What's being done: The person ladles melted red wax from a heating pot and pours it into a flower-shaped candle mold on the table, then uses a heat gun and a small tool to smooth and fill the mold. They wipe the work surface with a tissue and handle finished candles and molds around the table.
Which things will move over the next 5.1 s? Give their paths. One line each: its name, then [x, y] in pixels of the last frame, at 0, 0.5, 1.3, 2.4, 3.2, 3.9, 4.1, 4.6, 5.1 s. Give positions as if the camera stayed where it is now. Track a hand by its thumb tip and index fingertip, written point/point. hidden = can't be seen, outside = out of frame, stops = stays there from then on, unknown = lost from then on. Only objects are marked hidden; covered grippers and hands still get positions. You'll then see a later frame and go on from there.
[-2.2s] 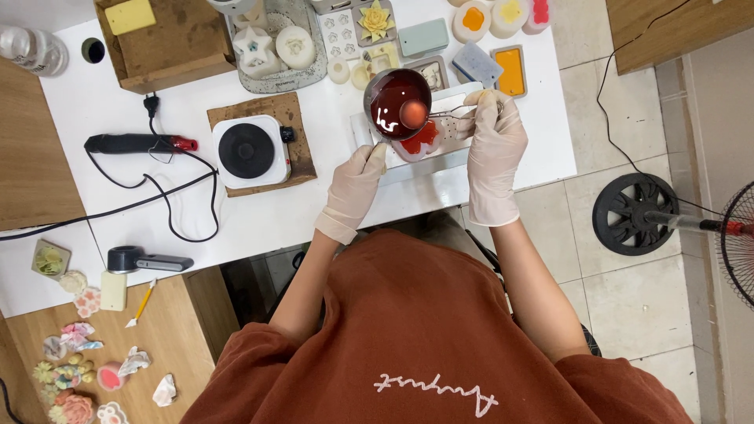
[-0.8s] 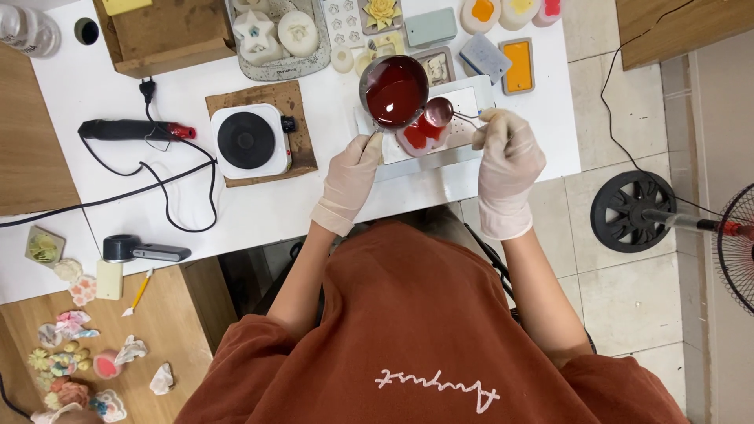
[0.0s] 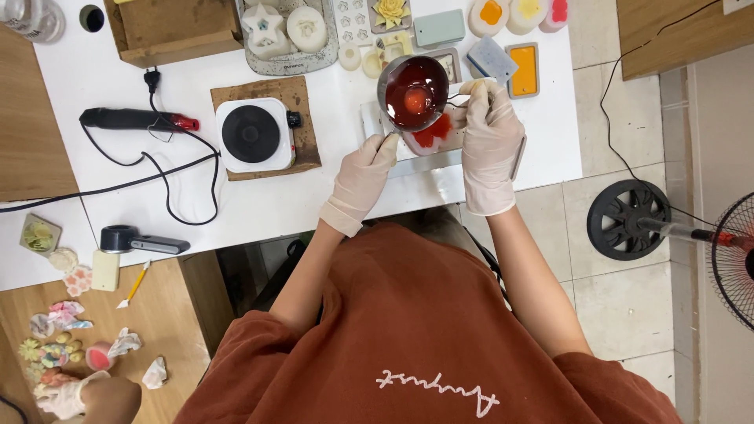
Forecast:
small steel wax pot with wooden handle: [412, 94] [411, 94] [398, 92] [405, 92] [389, 46] [316, 29] [291, 34] [197, 61] [217, 116]
small metal ladle with wire handle: [435, 101] [440, 103] [457, 126] [457, 96] [352, 51] [263, 40] [242, 37] [179, 62] [219, 123]
left hand: [386, 158]/[397, 137] [386, 159]/[397, 138] [383, 151]/[384, 144] [388, 152]/[389, 142] [313, 89]/[298, 146] [218, 85]/[212, 136] [201, 84]/[202, 141] [173, 105]/[201, 142] [239, 151]/[270, 168]
right hand: [476, 87]/[463, 90] [499, 84]/[483, 88] [504, 116]/[490, 118] [509, 98]/[496, 95] [442, 192]/[451, 144] [481, 171]/[473, 147] [451, 186]/[443, 162] [402, 214]/[393, 192] [362, 226]/[361, 201]

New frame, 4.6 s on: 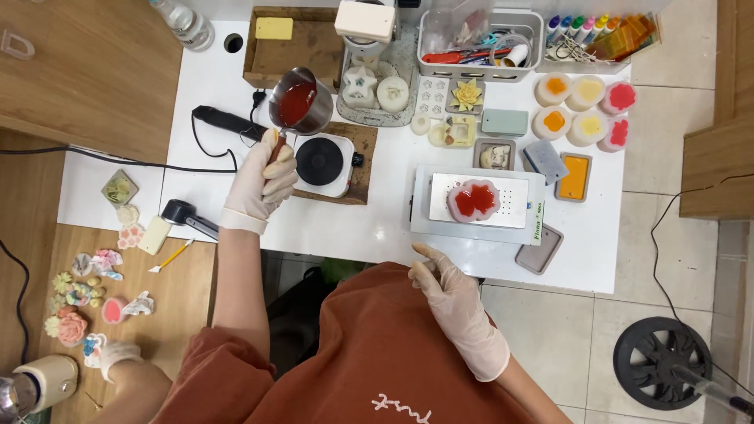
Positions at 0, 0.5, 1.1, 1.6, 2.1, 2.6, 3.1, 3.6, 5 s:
small steel wax pot with wooden handle: [300, 104] [303, 148] [313, 153] stops
small metal ladle with wire handle: [286, 99] [294, 148] [303, 153] hidden hidden hidden hidden hidden hidden
left hand: [269, 127]/[278, 159] [300, 174]/[319, 195] [313, 181]/[330, 192] [355, 181]/[329, 183] [657, 284]/[705, 263] outside outside outside outside
right hand: [417, 268]/[416, 247] [379, 268]/[385, 246] [388, 260]/[398, 236] [565, 306]/[574, 282] outside outside outside outside outside

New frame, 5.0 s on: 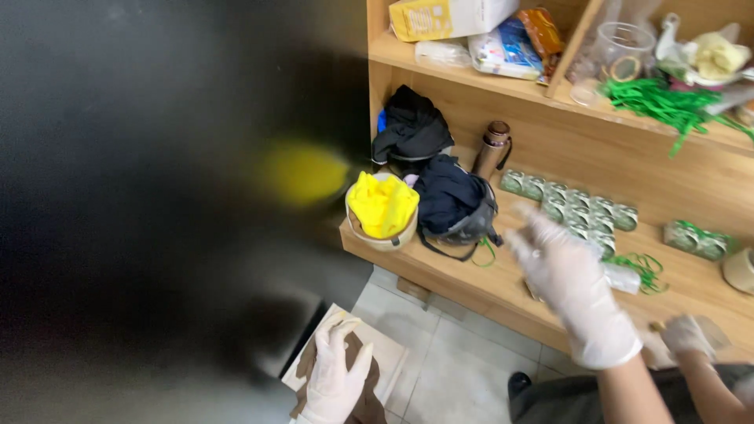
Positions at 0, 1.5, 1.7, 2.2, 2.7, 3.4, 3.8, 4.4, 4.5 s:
white paper tissue: hidden [433, 124] [383, 246] hidden hidden hidden hidden hidden hidden
left hand: [369, 350]/[354, 325] [365, 142]/[386, 140] [324, 402]/[326, 306] unknown
right hand: [512, 238]/[515, 213] [471, 120]/[459, 124] [382, 256]/[360, 251] unknown

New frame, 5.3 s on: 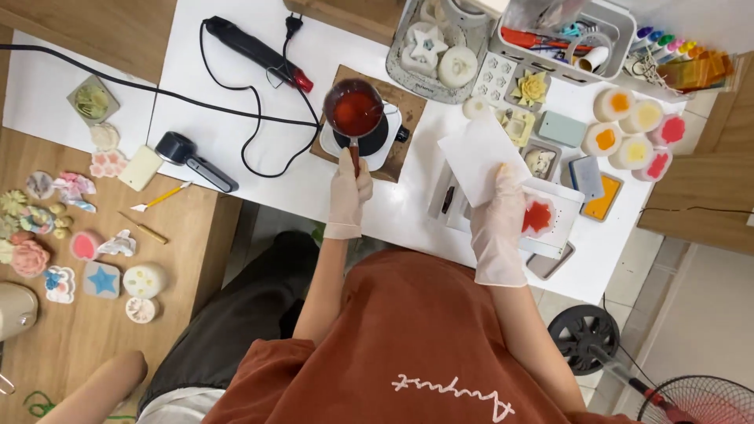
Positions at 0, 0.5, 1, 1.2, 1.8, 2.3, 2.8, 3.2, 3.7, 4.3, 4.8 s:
small steel wax pot with wooden handle: [353, 110] [372, 86] [417, 118] [426, 130] [427, 117] [389, 57] [300, 38] [292, 48] [285, 56] [296, 67] [344, 95]
small metal ladle with wire handle: [370, 112] [397, 96] [451, 125] [460, 137] [463, 126] [413, 67] [315, 44] [308, 53] [304, 63] [316, 76] [366, 102]
white paper tissue: [481, 157] [420, 122] [436, 77] [421, 126] [464, 169] [423, 131] [390, 103] [369, 122] [409, 131] [376, 118] [425, 164]
left hand: [343, 148]/[364, 169] [361, 152]/[382, 183] [411, 188]/[418, 223] [420, 197]/[426, 235] [420, 197]/[432, 227] [372, 129]/[383, 162] [277, 96]/[292, 127] [269, 109]/[284, 131] [265, 111]/[278, 144] [278, 125]/[290, 151] [330, 142]/[340, 169]
right hand: [509, 167]/[500, 152] [413, 137]/[406, 107] [480, 83]/[443, 68] [455, 96]/[425, 94] [500, 137]/[470, 129] [471, 119]/[443, 108] [392, 129]/[400, 114] [359, 155]/[363, 131] [419, 134]/[420, 112] [359, 142]/[363, 132] [444, 175]/[428, 174]

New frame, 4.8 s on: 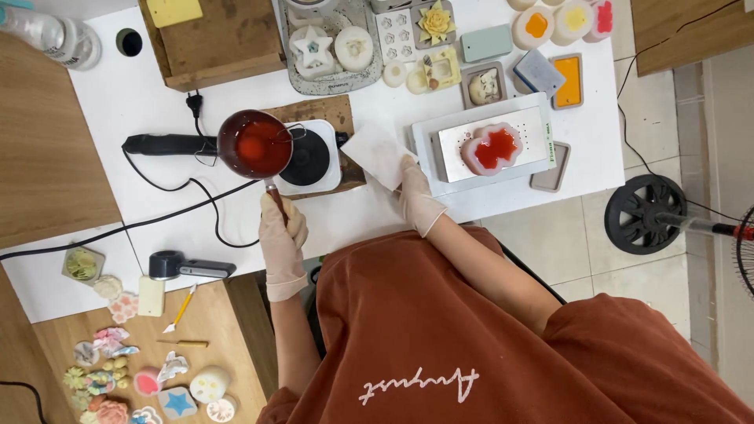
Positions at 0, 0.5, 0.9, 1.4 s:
small steel wax pot with wooden handle: [254, 146] [297, 150] [295, 152] [293, 158]
small metal ladle with wire handle: [276, 140] [312, 142] [302, 165] [305, 151]
left hand: [264, 196]/[290, 213] [303, 187]/[324, 203] [300, 188]/[325, 203] [275, 220]/[291, 215]
right hand: [402, 153]/[389, 159] [397, 173]/[399, 186] [440, 218]/[413, 222] [590, 153]/[532, 150]

